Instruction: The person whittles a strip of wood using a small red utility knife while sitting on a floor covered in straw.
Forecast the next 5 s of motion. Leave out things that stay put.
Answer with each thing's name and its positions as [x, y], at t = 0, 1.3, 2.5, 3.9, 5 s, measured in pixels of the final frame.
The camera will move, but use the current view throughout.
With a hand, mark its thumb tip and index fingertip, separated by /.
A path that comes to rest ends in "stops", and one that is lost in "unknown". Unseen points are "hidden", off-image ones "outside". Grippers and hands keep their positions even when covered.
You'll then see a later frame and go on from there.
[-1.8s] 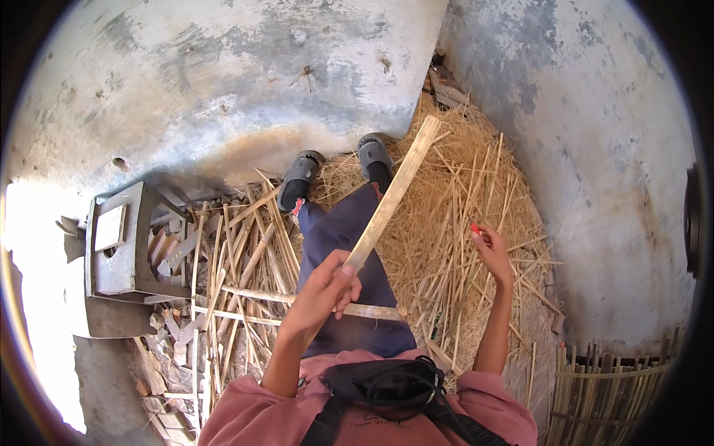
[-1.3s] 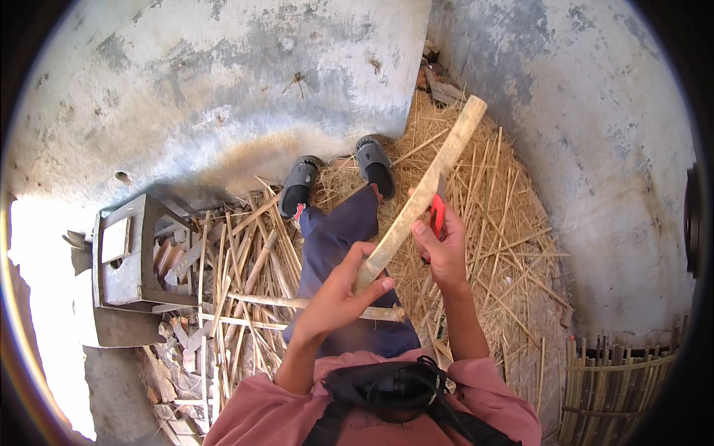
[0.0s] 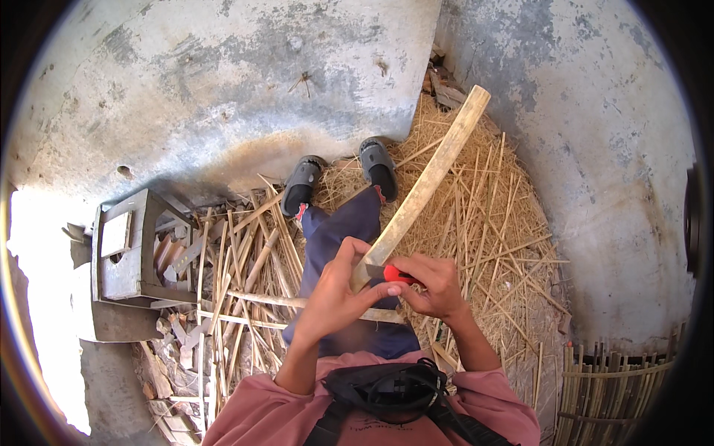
flat bamboo strip: [415, 203] [408, 204] [392, 205] [407, 212] [408, 236]
red utility knife: [396, 274] [391, 276] [387, 265] [399, 272] [441, 232]
left hand: [400, 287]/[375, 255] [391, 279]/[364, 261] [384, 268]/[360, 266] [391, 287]/[375, 261] [388, 282]/[371, 244]
right hand: [388, 285]/[389, 263] [387, 285]/[388, 263] [382, 274]/[383, 255] [392, 282]/[396, 261] [428, 224]/[424, 234]

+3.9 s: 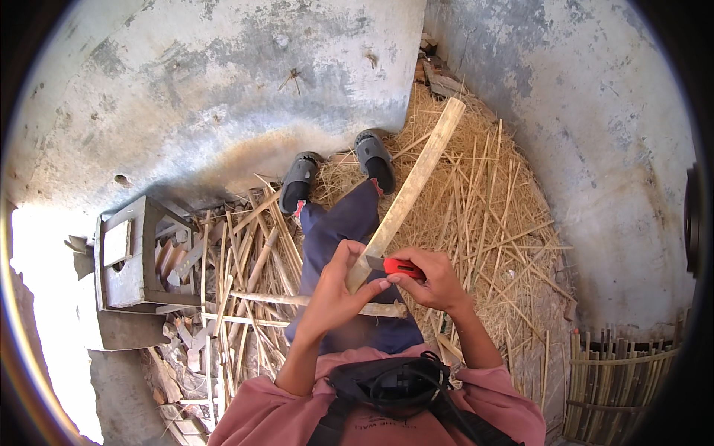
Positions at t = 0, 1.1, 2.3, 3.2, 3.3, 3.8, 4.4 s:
flat bamboo strip: [402, 205] [403, 229] [420, 202] [420, 196] [420, 196] [418, 198] [412, 200]
red utility knife: [396, 266] [438, 223] [401, 268] [396, 268] [396, 268] [400, 267] [405, 258]
left hand: [389, 282]/[371, 256] [385, 277]/[366, 239] [402, 283]/[383, 246] [397, 284]/[383, 237] [398, 283]/[383, 237] [398, 278]/[383, 245] [396, 270]/[382, 250]
right hand: [390, 277]/[393, 255] [424, 216]/[420, 227] [389, 275]/[397, 258] [388, 277]/[395, 257] [389, 277]/[395, 257] [393, 273]/[399, 253] [394, 262]/[402, 244]

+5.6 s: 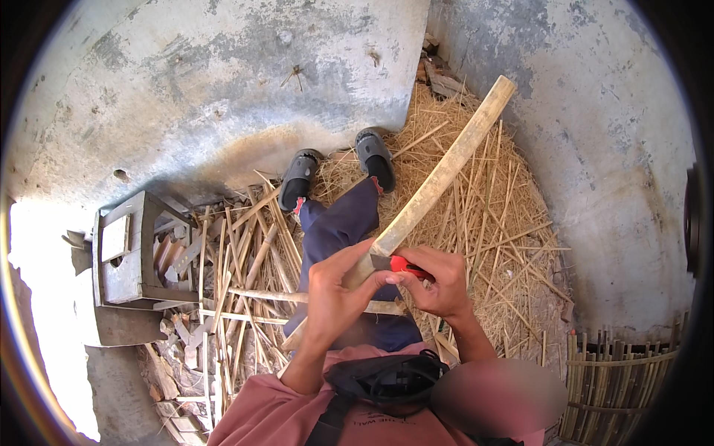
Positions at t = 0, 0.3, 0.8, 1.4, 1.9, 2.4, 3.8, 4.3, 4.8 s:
flat bamboo strip: [419, 205] [413, 201] [411, 210] [413, 210] [416, 207] [412, 210] [411, 211] [406, 216] [410, 226]
red utility knife: [403, 265] [405, 262] [405, 260] [400, 265] [397, 266] [397, 265] [397, 267] [400, 264] [442, 227]
left hand: [392, 274]/[378, 241] [394, 272]/[380, 246] [395, 280]/[372, 252] [390, 277]/[374, 244] [387, 274]/[375, 245] [387, 271]/[374, 254] [390, 274]/[379, 264] [391, 269]/[378, 262] [392, 285]/[379, 277]
right hand: [390, 275]/[399, 255] [392, 269]/[399, 249] [399, 272]/[400, 249] [402, 278]/[398, 252] [397, 278]/[394, 250] [396, 275]/[395, 248] [397, 277]/[394, 245] [399, 273]/[398, 242] [435, 240]/[439, 210]

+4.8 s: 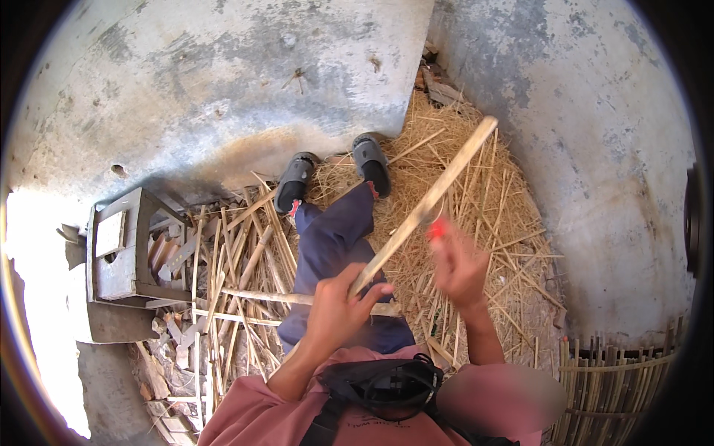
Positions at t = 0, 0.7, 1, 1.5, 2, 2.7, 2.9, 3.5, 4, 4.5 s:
flat bamboo strip: [406, 229] [402, 236] [402, 220] [406, 211] [407, 211] [406, 208] [403, 211] [383, 229] [362, 248] [293, 244]
red utility knife: [437, 230] [446, 221] [407, 257] [395, 266] [397, 263] [395, 260] [400, 253] [411, 222] [427, 178] [484, 227]
left hand: [388, 286]/[374, 278] [372, 289]/[366, 287] [382, 281]/[373, 268] [392, 284]/[379, 271] [392, 286]/[373, 268] [383, 286]/[371, 268] [381, 289]/[368, 272] [365, 305]/[353, 289] [350, 317]/[338, 306] [296, 301]/[296, 298]
right hand: [430, 242]/[435, 214] [438, 229]/[442, 213] [394, 266]/[403, 248] [385, 275]/[395, 256] [388, 269]/[399, 251] [385, 266]/[398, 247] [387, 261]/[401, 244] [401, 226]/[413, 213] [420, 178]/[426, 168] [479, 220]/[485, 225]

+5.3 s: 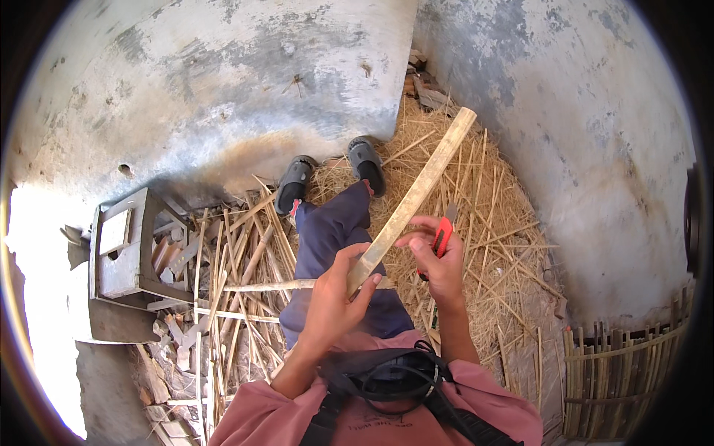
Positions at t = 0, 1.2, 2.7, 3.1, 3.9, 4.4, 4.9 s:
flat bamboo strip: [399, 220] [412, 216] [402, 206] [399, 203] [398, 208] [398, 235] [384, 231]
red utility knife: [442, 235] [392, 279] [390, 265] [390, 259] [392, 252] [456, 207] [459, 167]
left hand: [377, 275]/[366, 244] [390, 295]/[376, 250] [387, 276]/[371, 240] [382, 269]/[367, 243] [384, 264]/[370, 237] [387, 283]/[370, 247] [360, 280]/[349, 256]
right hand: [410, 240]/[410, 219] [380, 287]/[388, 269] [380, 269]/[388, 255] [380, 264]/[387, 249] [384, 256]/[390, 242] [444, 207]/[450, 198] [453, 168]/[456, 162]

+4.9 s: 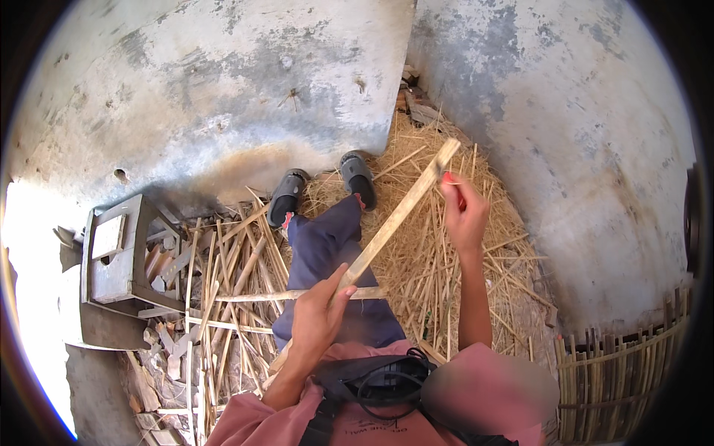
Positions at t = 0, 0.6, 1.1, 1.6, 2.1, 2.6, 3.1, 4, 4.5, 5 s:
flat bamboo strip: [377, 243] [363, 234] [391, 210] [389, 206] [386, 204] [381, 210] [372, 205] [391, 213] [385, 211] [382, 216]
red utility knife: [450, 182] [459, 237] [399, 263] [378, 272] [377, 266] [376, 264] [392, 254] [380, 268] stops
left hand: [354, 290]/[343, 267] [346, 283]/[337, 270] [383, 289]/[360, 261] [379, 284]/[360, 254] [378, 277]/[362, 252] [376, 273]/[366, 252] [374, 273]/[355, 264] [383, 281]/[363, 255] [377, 275]/[361, 255] [379, 277]/[351, 270]
right hand: [444, 183]/[447, 177] [451, 235]/[459, 237] [386, 271]/[394, 255] [374, 280]/[376, 263] [372, 275]/[377, 257] [372, 270]/[375, 256] [383, 260]/[386, 244] [376, 277]/[376, 259] stops

